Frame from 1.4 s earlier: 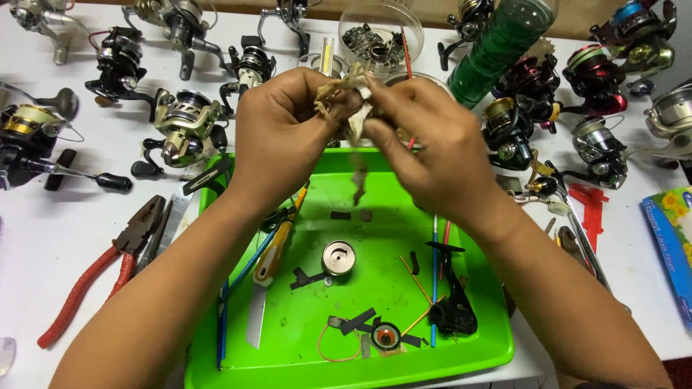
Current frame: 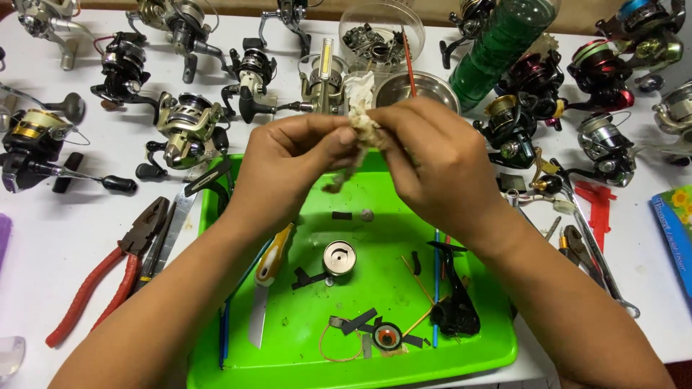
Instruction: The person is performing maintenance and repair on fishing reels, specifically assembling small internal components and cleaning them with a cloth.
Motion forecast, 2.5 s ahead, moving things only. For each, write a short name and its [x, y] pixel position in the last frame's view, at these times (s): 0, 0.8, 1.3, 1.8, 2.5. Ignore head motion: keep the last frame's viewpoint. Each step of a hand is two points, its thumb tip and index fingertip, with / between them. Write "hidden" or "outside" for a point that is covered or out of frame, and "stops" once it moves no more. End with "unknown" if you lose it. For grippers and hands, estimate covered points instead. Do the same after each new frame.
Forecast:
small stained cleaning cloth: [364, 130] [367, 148] [365, 156] [372, 151] [355, 171]
left hand: [350, 138]/[358, 130] [342, 143]/[348, 98] [363, 161]/[365, 146] [364, 158]/[365, 137] [325, 165]/[323, 102]
right hand: [378, 129]/[371, 116] [383, 161]/[366, 137] [375, 166]/[370, 151] [374, 160]/[374, 162] [360, 183]/[366, 179]

